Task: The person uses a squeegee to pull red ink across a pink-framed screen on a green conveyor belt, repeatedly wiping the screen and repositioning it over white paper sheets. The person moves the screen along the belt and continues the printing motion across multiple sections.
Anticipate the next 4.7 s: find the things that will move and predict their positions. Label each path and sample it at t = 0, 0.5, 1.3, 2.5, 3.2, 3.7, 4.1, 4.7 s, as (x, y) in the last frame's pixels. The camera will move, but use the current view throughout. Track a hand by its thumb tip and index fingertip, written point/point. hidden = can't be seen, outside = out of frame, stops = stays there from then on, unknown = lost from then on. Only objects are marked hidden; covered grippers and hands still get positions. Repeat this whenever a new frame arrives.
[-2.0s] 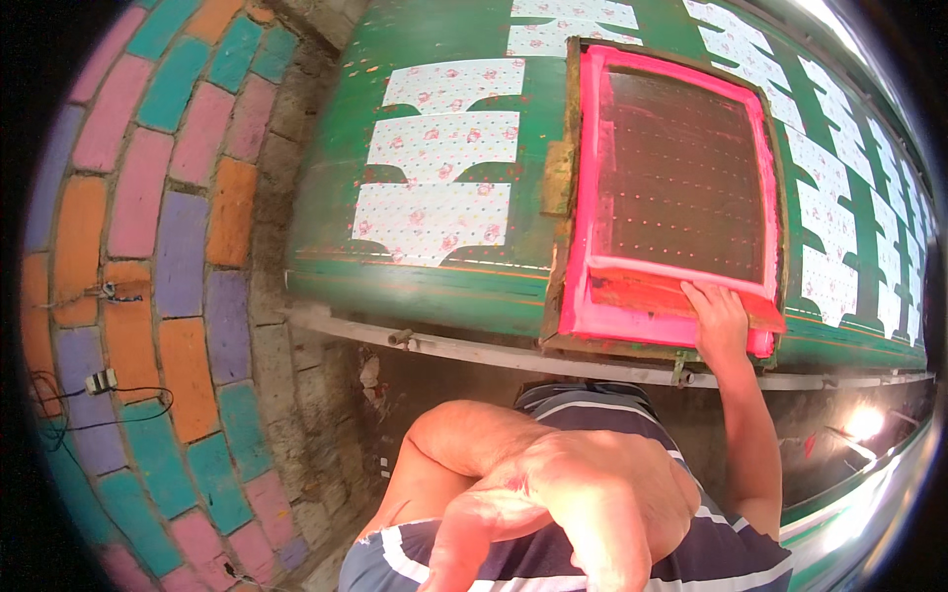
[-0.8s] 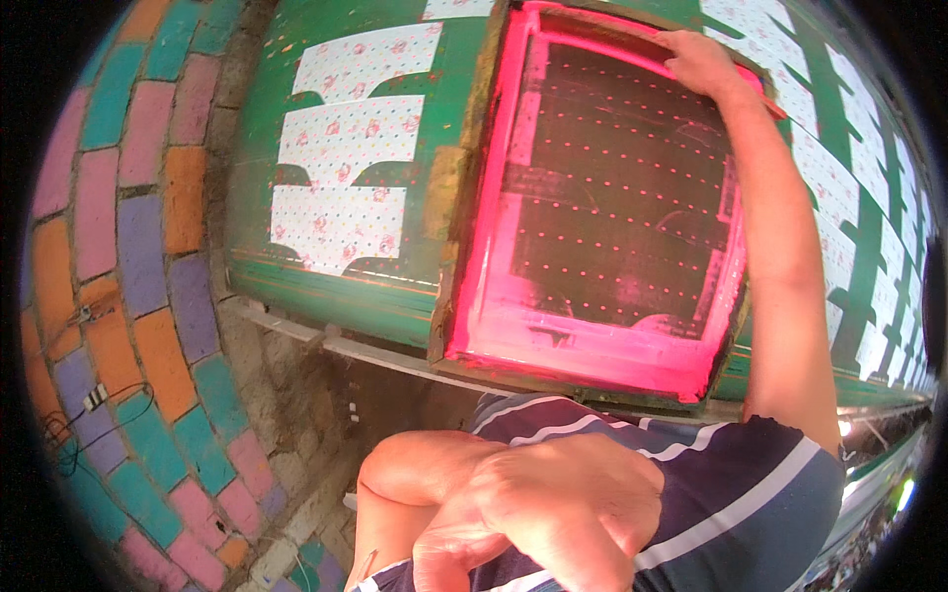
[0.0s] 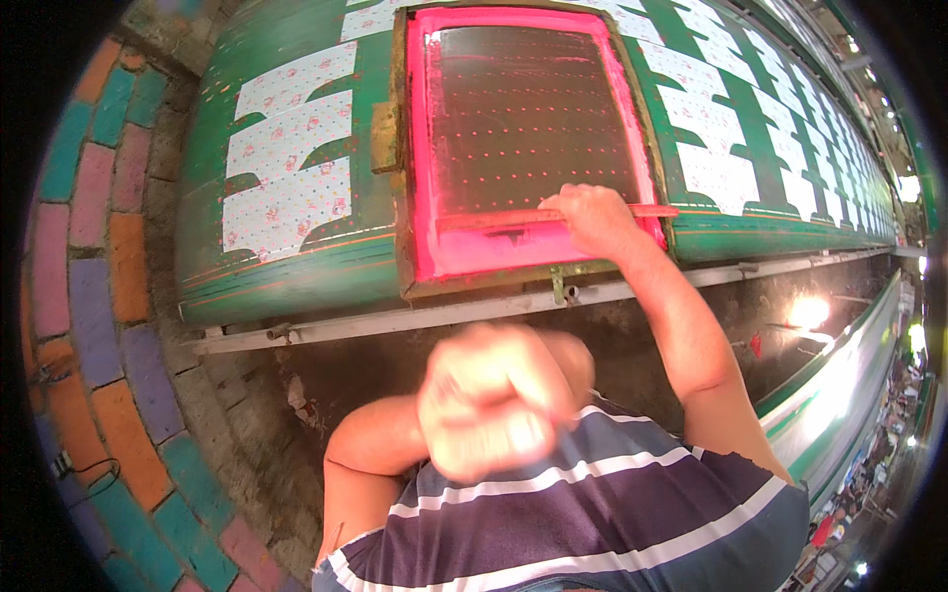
wooden printing screen with pink border: (530, 136) (530, 136) (526, 144) (627, 129) (678, 143) (684, 148) (685, 148) (697, 143)
red wooden squeegee: (557, 218) (557, 257) (544, 273) (676, 247) (724, 255) (713, 255) (734, 238) (739, 246)
left hand: (522, 437)/(532, 423) (437, 160)/(365, 111) (370, 156)/(357, 162) (531, 120)/(514, 117) (640, 144)/(624, 142) (635, 146)/(614, 146) (647, 141)/(616, 143) (646, 131)/(621, 130)
right hand: (567, 216)/(547, 207) (546, 288)/(550, 248) (640, 217)/(652, 185) (726, 203)/(732, 187) (761, 218)/(765, 200) (763, 233)/(766, 211) (756, 248)/(749, 236) (749, 250)/(736, 236)

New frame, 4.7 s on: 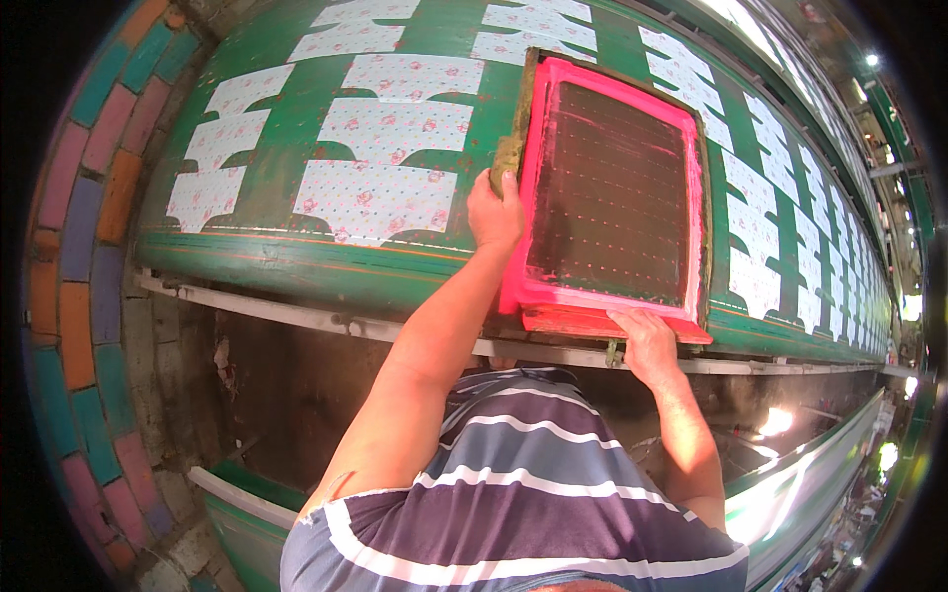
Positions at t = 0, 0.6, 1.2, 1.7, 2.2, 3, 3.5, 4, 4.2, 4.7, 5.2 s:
wooden printing screen with pink border: (615, 200) (597, 207) (597, 207) (597, 207) (597, 207) (587, 205) (595, 209) (607, 206) (628, 209) (694, 236) (710, 245)
red wooden squeegee: (616, 326) (623, 191) (629, 95) (627, 141) (620, 282) (561, 320) (598, 333) (617, 336) (644, 333) (725, 344) (737, 351)
left hand: (508, 173)/(490, 170) (487, 181)/(470, 177) (476, 189)/(461, 190) (466, 177)/(467, 201) (487, 167)/(467, 184) (477, 173)/(454, 175) (473, 180)/(461, 180) (477, 179)/(464, 175) (515, 175)/(499, 170) (661, 225)/(650, 219) (703, 243)/(686, 235)
right hand: (631, 334)/(614, 313) (627, 197)/(614, 180) (632, 101)/(616, 89) (627, 143)/(614, 131) (624, 285)/(612, 273) (676, 310)/(684, 295) (681, 289)/(693, 267) (704, 286)/(715, 262) (720, 281)/(729, 263) (763, 299)/(771, 289) (772, 316)/(782, 298)

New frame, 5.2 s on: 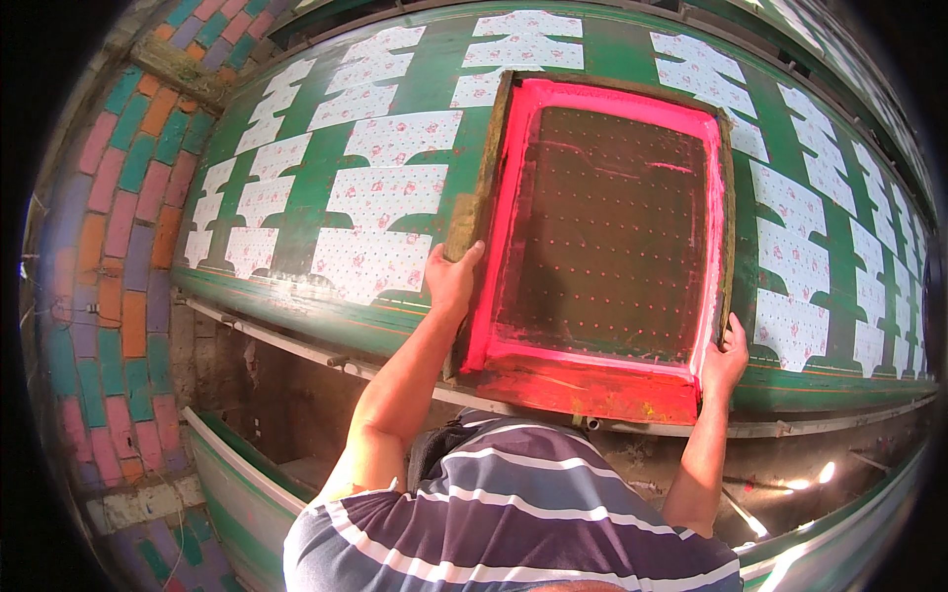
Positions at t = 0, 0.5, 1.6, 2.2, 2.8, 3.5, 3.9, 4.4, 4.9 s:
red wooden squeegee: (587, 392) (589, 389) (613, 302) (629, 131) (628, 150) (610, 356) (594, 386) (591, 386) (593, 395)
left hand: (481, 243)/(467, 238) (487, 245)/(467, 246) (485, 234)/(471, 229) (470, 248)/(458, 246) (463, 245)/(453, 245) (488, 230)/(459, 220) (489, 230)/(465, 226) (468, 229)/(454, 231) (469, 240)/(459, 238)
right hand: (712, 342)/(731, 312) (616, 417)/(613, 391) (626, 311)/(608, 290) (636, 133)/(616, 121) (631, 150)/(616, 144) (611, 357)/(597, 344) (567, 406)/(587, 373) (703, 357)/(718, 337) (703, 353)/(721, 328)

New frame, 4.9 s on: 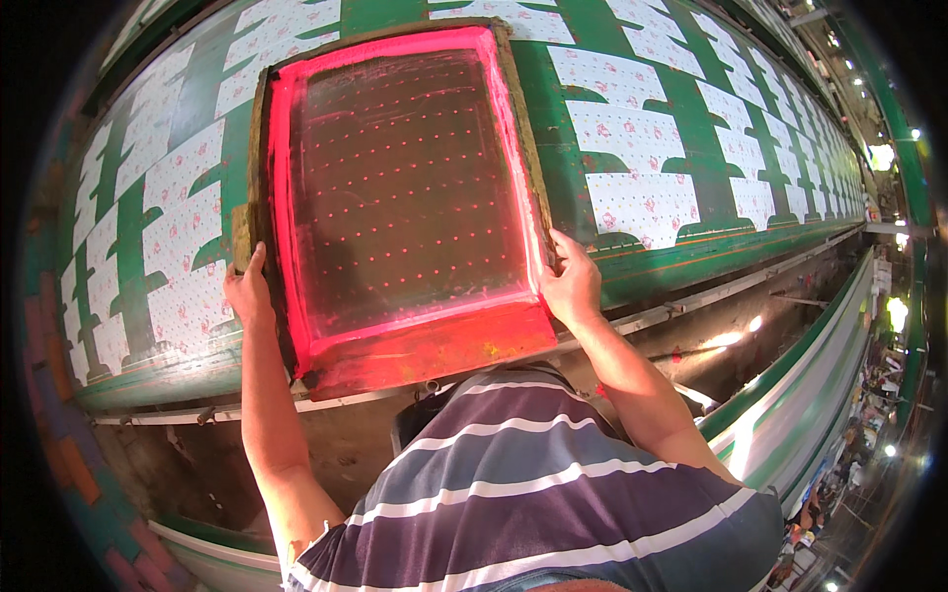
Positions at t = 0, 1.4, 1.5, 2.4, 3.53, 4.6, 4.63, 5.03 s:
wooden printing screen with pink border: (403, 204) (587, 168) (594, 163) (611, 169) stops
red wooden squeegee: (432, 349) (651, 292) (653, 292) (670, 273) (633, 143) (618, 81) (621, 87) (652, 184)
left hand: (260, 244)/(255, 245) (523, 184)/(506, 182) (532, 182)/(514, 180) (547, 172)/(507, 172) (529, 182)/(497, 178) (511, 194)/(487, 200) (509, 194)/(486, 200) (509, 173)/(487, 173)
right hand: (543, 262)/(554, 230) (703, 230)/(709, 215) (705, 230)/(711, 215) (679, 273)/(661, 263) (634, 145)/(616, 132) (624, 80)/(601, 70) (624, 88)/(602, 77) (654, 185)/(636, 175)

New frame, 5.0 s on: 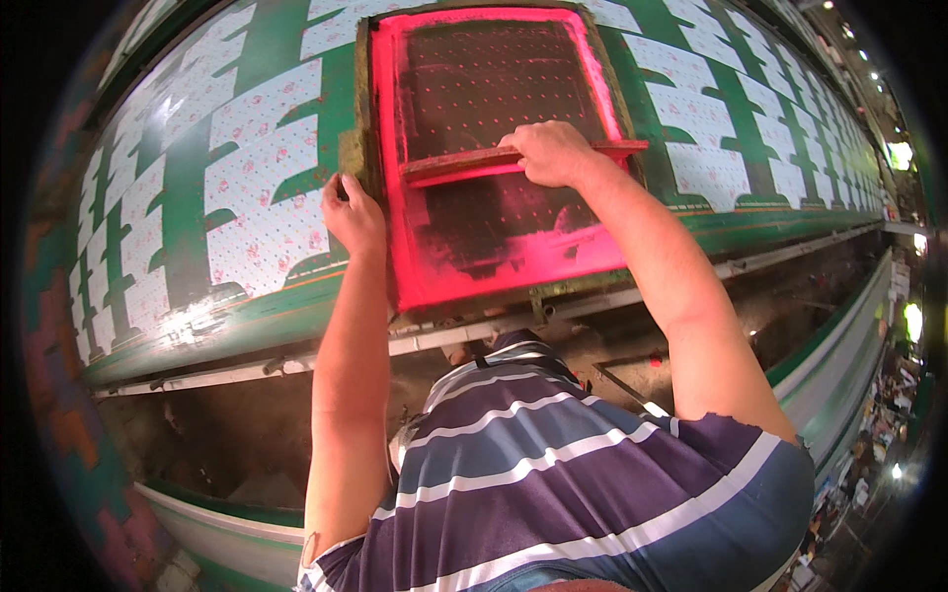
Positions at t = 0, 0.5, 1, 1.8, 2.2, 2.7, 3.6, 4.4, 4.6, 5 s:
wooden printing screen with pink border: (501, 151) (502, 144) (485, 149) (497, 152) (553, 136) (634, 138) (660, 143) (671, 135) (676, 142) (664, 148)
red wooden squeegee: (526, 158) (539, 269) (504, 276) (541, 286) (611, 266) (701, 249) (723, 246) (729, 240) (728, 231) (698, 130)
left hand: (347, 173)/(339, 175) (376, 165)/(339, 171) (353, 170)/(335, 180) (354, 185)/(343, 187) (412, 150)/(397, 151) (582, 143)/(570, 141) (608, 153)/(587, 156) (626, 141)/(601, 145) (622, 137)/(596, 136) (601, 151)/(594, 148)
right hand: (528, 159)/(504, 151) (520, 288)/(517, 262) (614, 226)/(624, 203) (642, 220)/(644, 190) (687, 199)/(692, 178) (738, 199)/(742, 186) (741, 261)/(736, 240) (740, 244)/(726, 231) (734, 233)/(722, 219) (706, 136)/(692, 124)

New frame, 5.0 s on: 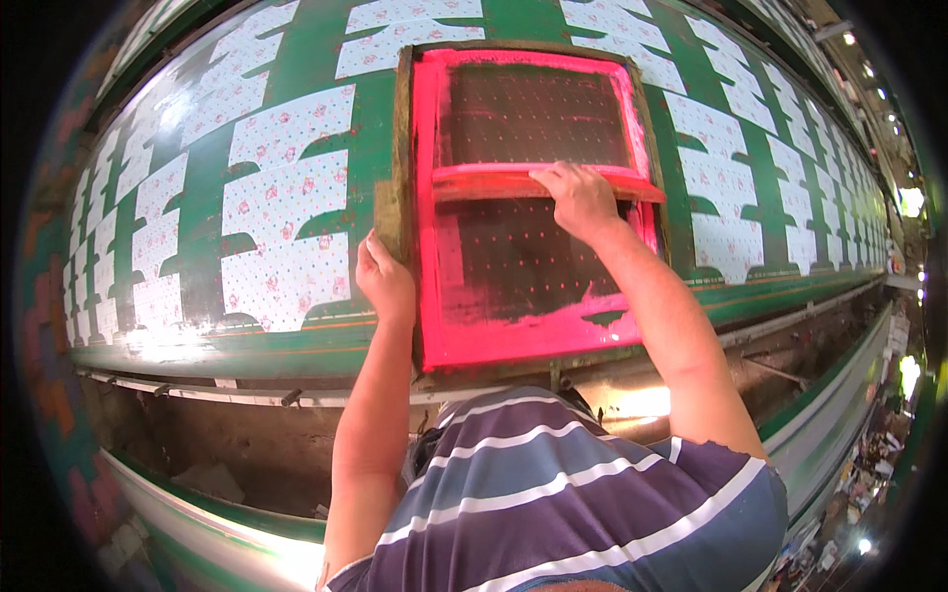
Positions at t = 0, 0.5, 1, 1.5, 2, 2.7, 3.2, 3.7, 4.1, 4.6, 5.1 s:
wooden printing screen with pink border: (530, 204) (530, 204) (530, 204) (530, 204) (536, 197) (516, 200) (523, 211) (566, 197) (643, 191) (672, 199) (676, 203)
red wooden squeegee: (548, 184) (532, 66) (541, 80) (559, 226) (558, 339) (541, 347) (552, 354) (603, 345) (693, 322) (723, 321) (725, 320)
left hand: (370, 237)/(380, 228) (360, 251)/(374, 244) (361, 250)/(372, 246) (375, 221)/(366, 216) (409, 214)/(379, 212) (386, 220)/(367, 223) (392, 228)/(379, 227) (419, 210)/(408, 206) (572, 200)/(559, 196) (654, 220)/(637, 215) (651, 219)/(631, 218)
right hand: (563, 190)/(539, 175) (547, 68)/(519, 58) (551, 79)/(528, 71) (568, 229)/(545, 219) (536, 362)/(542, 330) (642, 276)/(657, 244) (654, 274)/(663, 245) (696, 257)/(703, 237) (744, 254)/(750, 238) (762, 261)/(768, 247) (765, 271)/(773, 251)

